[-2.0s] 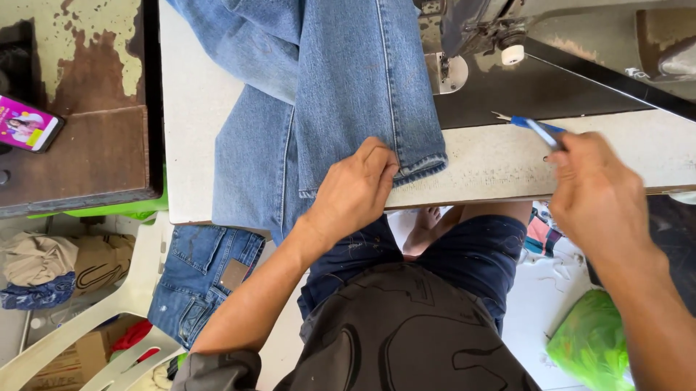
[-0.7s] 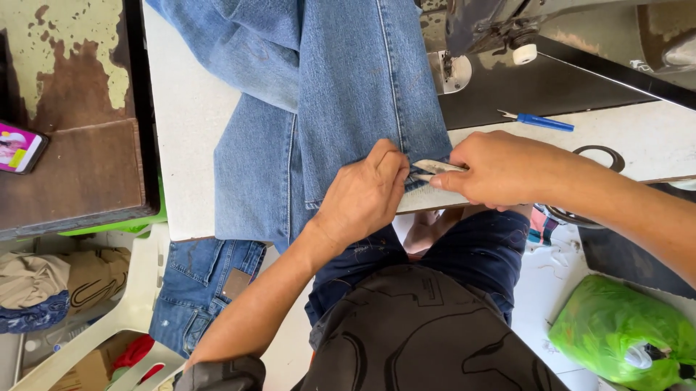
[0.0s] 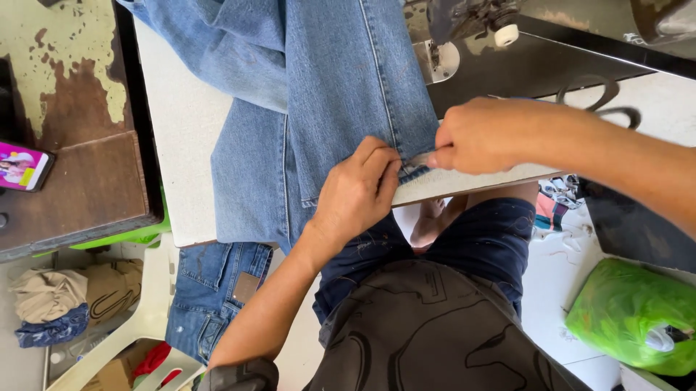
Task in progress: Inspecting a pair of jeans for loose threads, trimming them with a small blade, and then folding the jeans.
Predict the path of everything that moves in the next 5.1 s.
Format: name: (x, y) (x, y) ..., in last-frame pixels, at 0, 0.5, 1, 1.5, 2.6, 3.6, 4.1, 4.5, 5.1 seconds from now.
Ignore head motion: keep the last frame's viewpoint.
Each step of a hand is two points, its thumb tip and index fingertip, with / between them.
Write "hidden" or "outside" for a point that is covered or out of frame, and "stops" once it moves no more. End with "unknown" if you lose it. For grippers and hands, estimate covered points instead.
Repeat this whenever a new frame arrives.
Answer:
light blue jeans: (321, 103) (320, 98) (322, 96) (329, 101) (241, 179) (257, 125) (348, 267) (344, 313) (252, 375)
large metal scissors: (478, 147) (467, 144) (478, 149) (490, 158) (637, 103) (673, 72) hidden hidden hidden
left hand: (396, 163)/(397, 162) (397, 166)/(393, 168) (397, 169)/(395, 176) (403, 173)/(398, 175) (219, 230)/(198, 221) (306, 36)/(299, 39) (365, 305)/(333, 290) (384, 323)/(368, 303) outside
right hand: (437, 153)/(454, 169) (425, 154)/(458, 168) (437, 172)/(457, 171) (441, 175)/(458, 170) (577, 92)/(584, 71) (505, 131)/(478, 112) (361, 290)/(351, 269) (314, 299)/(325, 258) (312, 187)/(276, 179)

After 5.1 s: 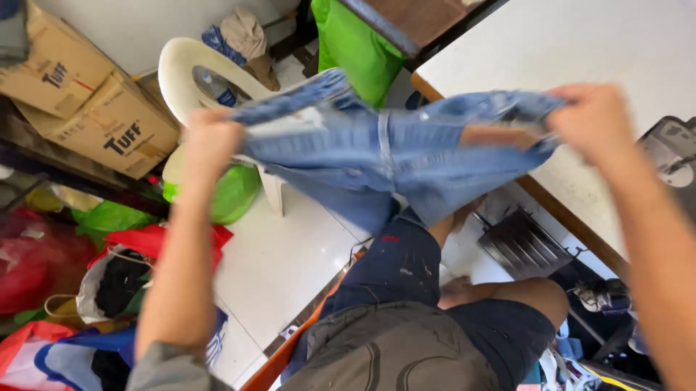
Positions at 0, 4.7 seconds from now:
light blue jeans: (391, 152) (650, 139)
left hand: (231, 139)/(247, 132) outside
right hand: (553, 120)/(535, 99) outside

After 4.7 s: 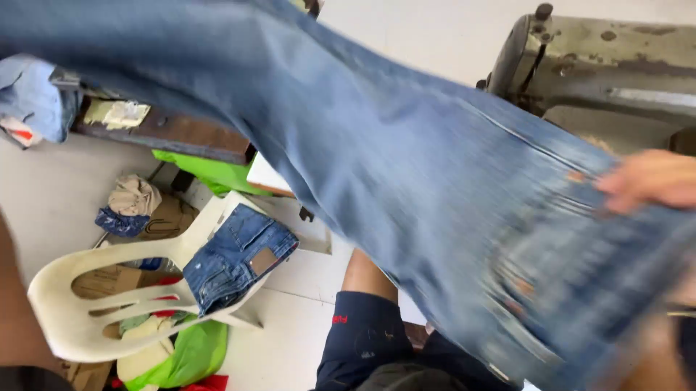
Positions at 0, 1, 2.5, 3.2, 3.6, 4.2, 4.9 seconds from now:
light blue jeans: (413, 185) (360, 148) (367, 144) (372, 148) (370, 160) (354, 147) (360, 146)
left hand: (211, 117)/(170, 136) (369, 231)/(386, 221) (444, 235)/(440, 239) (442, 207)/(441, 210) (376, 249)/(376, 235) (347, 203)/(347, 182) (317, 158)/(334, 154)
right hand: (659, 200)/(617, 209) (434, 215)/(431, 185) (457, 201)/(454, 207) (455, 205)/(450, 208) (457, 203)/(452, 208) (424, 176)/(434, 136) (427, 118)/(427, 118)

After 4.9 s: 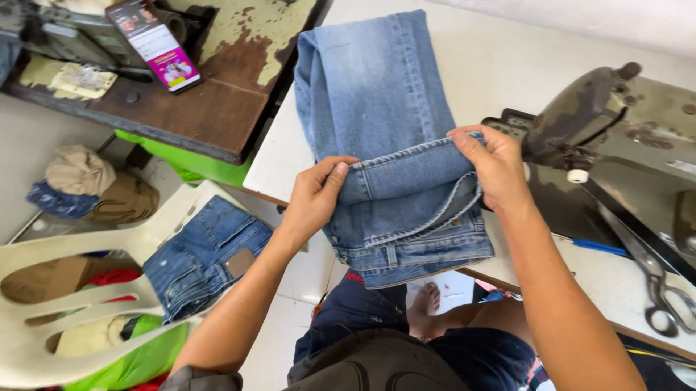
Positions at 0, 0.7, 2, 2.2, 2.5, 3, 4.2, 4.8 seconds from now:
light blue jeans: (386, 152) (401, 159) (392, 181) (389, 179) (388, 182) (388, 180) (394, 180) (383, 150)
large metal scissors: (650, 266) (650, 266) (650, 266) (650, 266) (650, 266) (623, 248) (419, 275) (421, 264)
left hand: (343, 162)/(360, 159) (358, 173)/(359, 174) (366, 239)/(367, 244) (350, 257)/(352, 266) (360, 250)/(359, 236) (359, 242)/(363, 241) (366, 241)/(364, 245) (377, 249)/(375, 239)
right hand: (458, 131)/(455, 130) (455, 164)/(463, 139) (414, 249)/(408, 231) (410, 253)/(403, 232) (564, 261)/(573, 232) (606, 249)/(616, 232) (387, 263)/(400, 269) (403, 256)/(416, 281)

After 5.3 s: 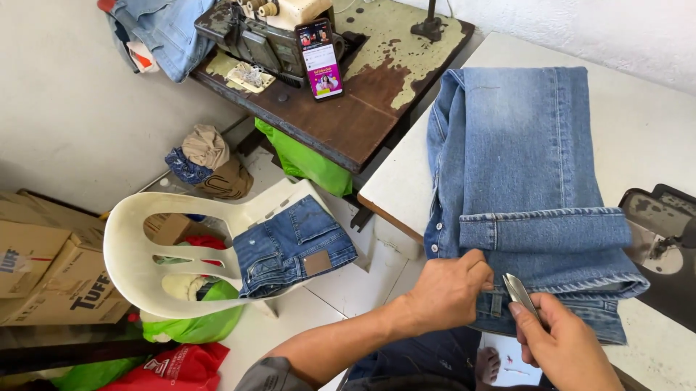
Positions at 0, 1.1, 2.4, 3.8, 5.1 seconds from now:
light blue jeans: (527, 195) (518, 221) (525, 226) (534, 271) (556, 289)
large metal scissors: (533, 315) (562, 336) outside stops
left hand: (486, 281)/(484, 282) (477, 276)/(470, 286) (469, 296)/(462, 273) (401, 130)/(404, 144) (520, 193)/(513, 189)
right hand: (514, 305)/(520, 333) (529, 326)/(531, 335) (635, 370)/(626, 360) outside (583, 386)/(576, 361)

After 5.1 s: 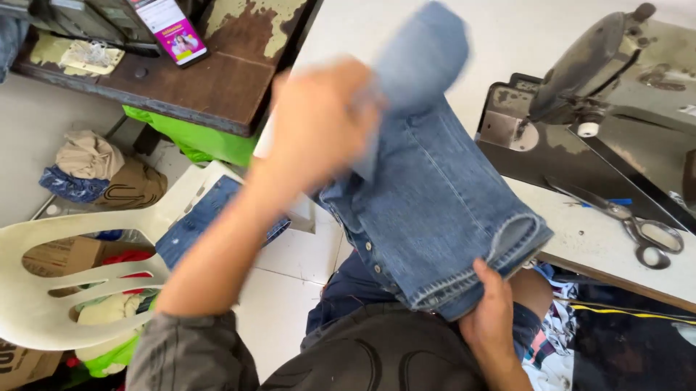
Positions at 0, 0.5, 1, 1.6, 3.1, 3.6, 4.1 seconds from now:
light blue jeans: (435, 185) (276, 187) (81, 190) (199, 234) (196, 237) (188, 242) (186, 235)
folded darker blue jeans with brown patch: (201, 223) (201, 223) (201, 223) (225, 255) (234, 254) (225, 259) (230, 255)
left hand: (369, 101)/(363, 99) (255, 222)/(249, 211) (237, 267)/(244, 268) (198, 247)/(237, 273) (194, 252)/(227, 283) (186, 253)/(208, 266) (184, 252)/(186, 255)

